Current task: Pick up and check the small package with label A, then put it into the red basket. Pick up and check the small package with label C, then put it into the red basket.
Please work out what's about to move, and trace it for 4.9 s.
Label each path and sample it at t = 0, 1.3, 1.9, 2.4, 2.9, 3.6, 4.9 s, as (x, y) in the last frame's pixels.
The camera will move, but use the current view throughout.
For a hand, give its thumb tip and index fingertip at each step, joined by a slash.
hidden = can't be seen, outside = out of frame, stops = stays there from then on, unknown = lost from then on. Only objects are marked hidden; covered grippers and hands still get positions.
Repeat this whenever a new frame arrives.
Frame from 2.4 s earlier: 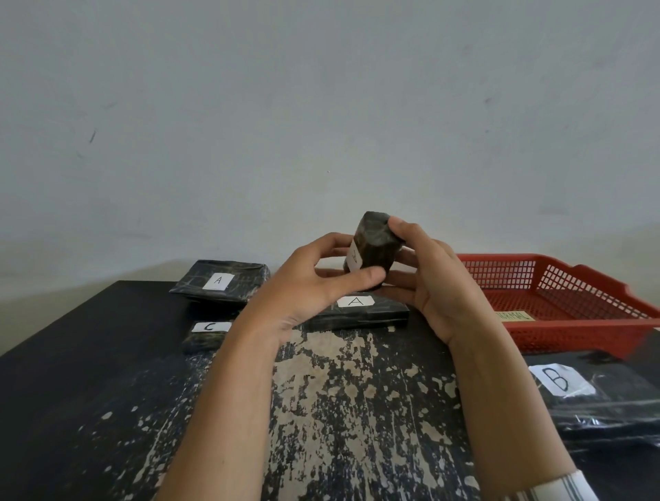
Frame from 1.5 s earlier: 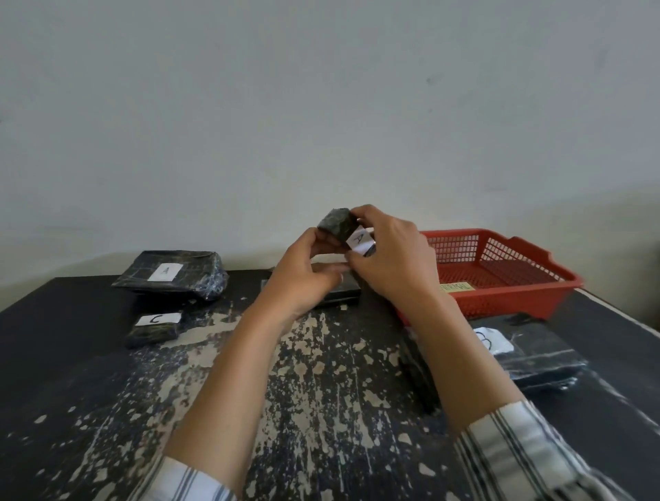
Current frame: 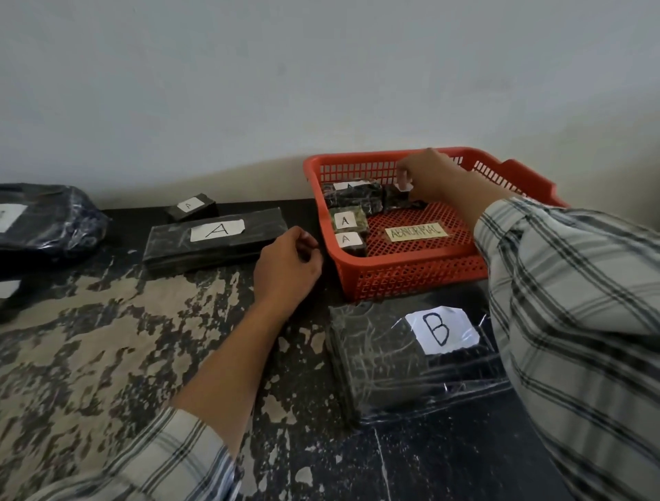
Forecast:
small black package labeled A: (400, 195) (379, 206) stops
small black package labeled C: (8, 295) (8, 295) (18, 287) (76, 172) (113, 91) (92, 98) (92, 136)
left hand: (320, 246)/(316, 244) (136, 261)/(146, 260) (16, 308)/outside (71, 216)/(16, 170) outside outside outside
right hand: (418, 191)/(402, 188) (164, 262)/(159, 255) (80, 329)/(74, 327) (69, 181)/(65, 209) (112, 85)/(102, 77) (13, 95)/(62, 81) (23, 58)/(39, 106)

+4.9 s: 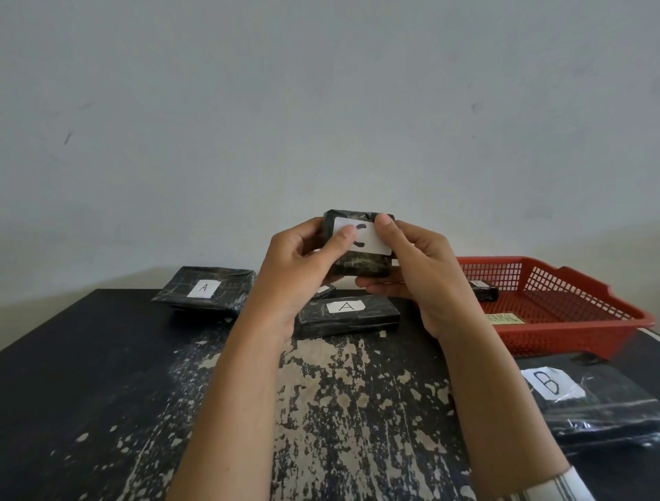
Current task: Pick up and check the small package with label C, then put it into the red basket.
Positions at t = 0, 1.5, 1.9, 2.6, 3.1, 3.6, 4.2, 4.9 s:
left hand: (355, 228)/(359, 231) (354, 223)/(350, 233) (345, 230)/(346, 232) (351, 232)/(347, 232) (338, 231)/(338, 222) (348, 242)/(337, 213) (344, 230)/(347, 236) (346, 228)/(349, 233)
right hand: (379, 215)/(359, 231) (369, 234)/(367, 227) (372, 230)/(367, 221) (374, 238)/(369, 223) (366, 265)/(375, 211) (364, 249)/(366, 235) (374, 229)/(365, 234) (372, 232)/(365, 241)

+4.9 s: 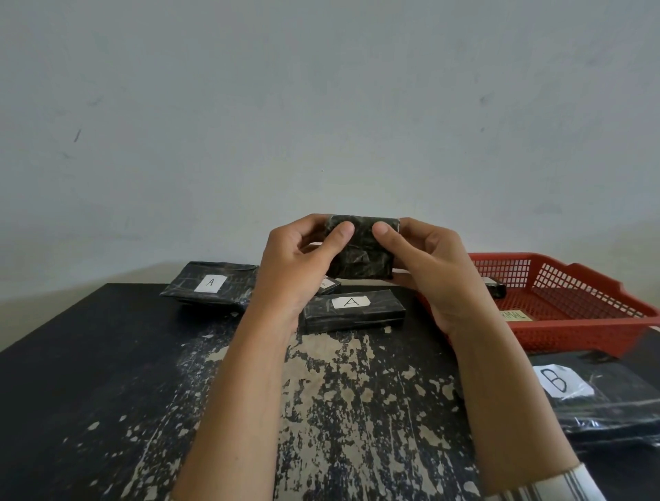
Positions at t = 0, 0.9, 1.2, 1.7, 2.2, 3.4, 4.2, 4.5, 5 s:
small black package labeled C: (363, 246) (361, 226) (365, 228) (361, 228) (356, 230) (351, 240) stops
left hand: (349, 223)/(352, 228) (344, 217)/(349, 222) (368, 219)/(353, 219) (351, 220)/(353, 222) (364, 235)/(348, 224) (355, 225)/(351, 224) (352, 221)/(354, 219) (360, 223)/(352, 212) (353, 233)/(361, 231)
right hand: (376, 226)/(369, 235) (369, 225)/(362, 219) (367, 229)/(365, 226) (381, 227)/(371, 219) (373, 233)/(376, 209) (357, 261)/(355, 215) (348, 259)/(356, 215) (350, 276)/(357, 212) (346, 293)/(355, 203)

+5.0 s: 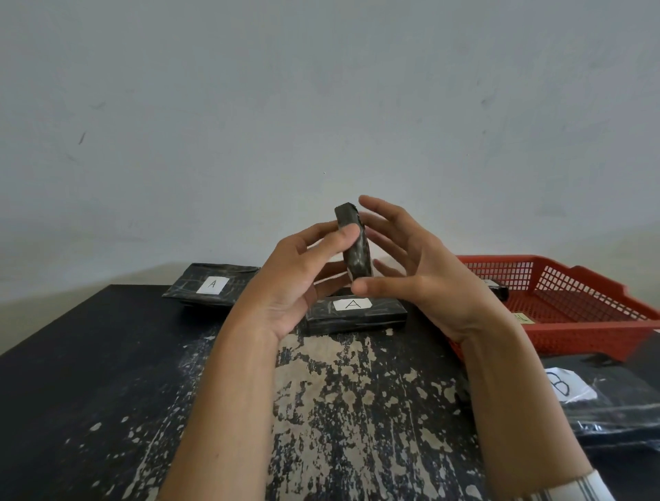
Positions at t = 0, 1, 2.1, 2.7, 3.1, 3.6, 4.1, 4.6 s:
small black package labeled C: (355, 243) (362, 244) (365, 250) (373, 236) (470, 252) (509, 284) (495, 308) (480, 309)
left hand: (355, 235)/(363, 234) (374, 223)/(368, 215) (360, 229)/(366, 222) (337, 223)/(363, 235) (408, 248)/(426, 263) (424, 320)/(433, 317) (419, 322)/(428, 319) (422, 321)/(427, 317)
right hand: (348, 295)/(357, 205) (370, 251)/(362, 221) (373, 220)/(359, 245) (362, 271)/(376, 200) (464, 278)/(465, 218) (515, 303)/(496, 260) (509, 321)/(486, 290) (494, 322)/(473, 294)

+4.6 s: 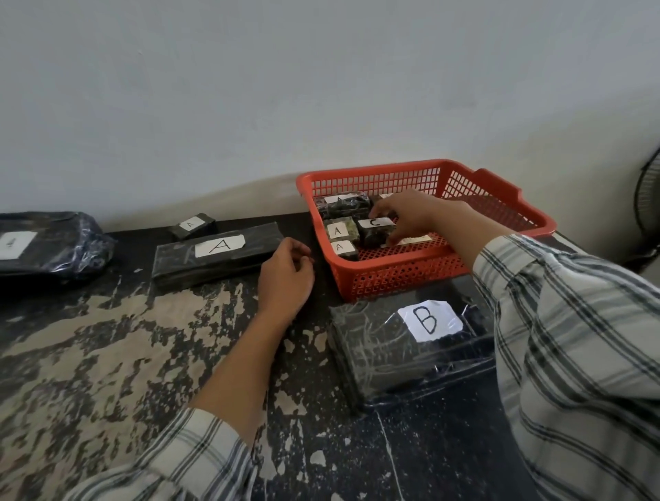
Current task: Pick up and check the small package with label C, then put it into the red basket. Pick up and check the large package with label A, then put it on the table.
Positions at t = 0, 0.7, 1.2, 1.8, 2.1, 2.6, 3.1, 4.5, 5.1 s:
long flat black package labeled A: (219, 255) (219, 255) (213, 260) (204, 259) (124, 216) (83, 123) (94, 146) (68, 176) (72, 167)
left hand: (305, 256)/(310, 251) (258, 253)/(264, 250) (134, 290)/(140, 287) (138, 289)/(124, 286) (83, 235)/(78, 233) (7, 157)/(22, 142) (27, 169)/outside outside outside
right hand: (388, 244)/(371, 214) (274, 195)/(265, 189) (228, 286)/(211, 230) (209, 282)/(195, 230) (143, 251)/(105, 173) (85, 118)/(215, 26) (98, 169)/(226, 84) (85, 160)/(191, 129) (179, 108)/(195, 141)

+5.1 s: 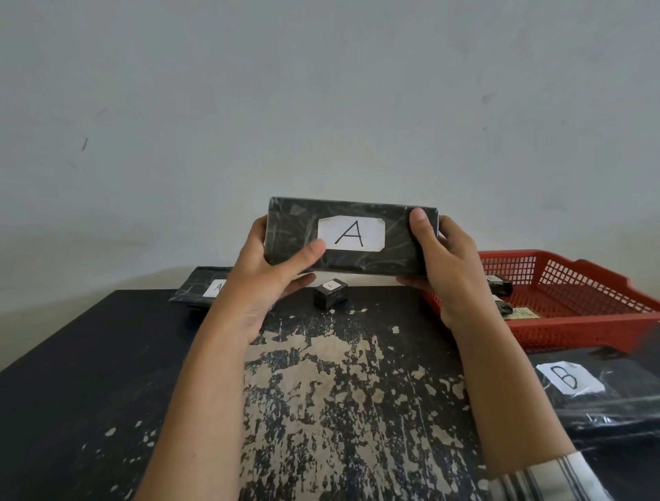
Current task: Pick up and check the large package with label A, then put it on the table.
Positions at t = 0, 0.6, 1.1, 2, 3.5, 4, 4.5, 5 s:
long flat black package labeled A: (352, 237) (341, 232) (338, 237) (336, 235) (348, 230) (340, 226) (341, 227) (347, 230)
left hand: (321, 245)/(300, 224) (327, 245)/(297, 223) (314, 225)/(293, 225) (296, 221)/(282, 218) (302, 211)/(305, 232) (281, 209)/(300, 228) (295, 232)/(268, 196) (346, 234)/(281, 201)
right hand: (416, 209)/(406, 226) (363, 252)/(396, 214) (392, 240)/(395, 211) (367, 226)/(390, 192) (401, 216)/(407, 204) (420, 204)/(406, 206) (390, 226)/(412, 200) (355, 244)/(426, 189)

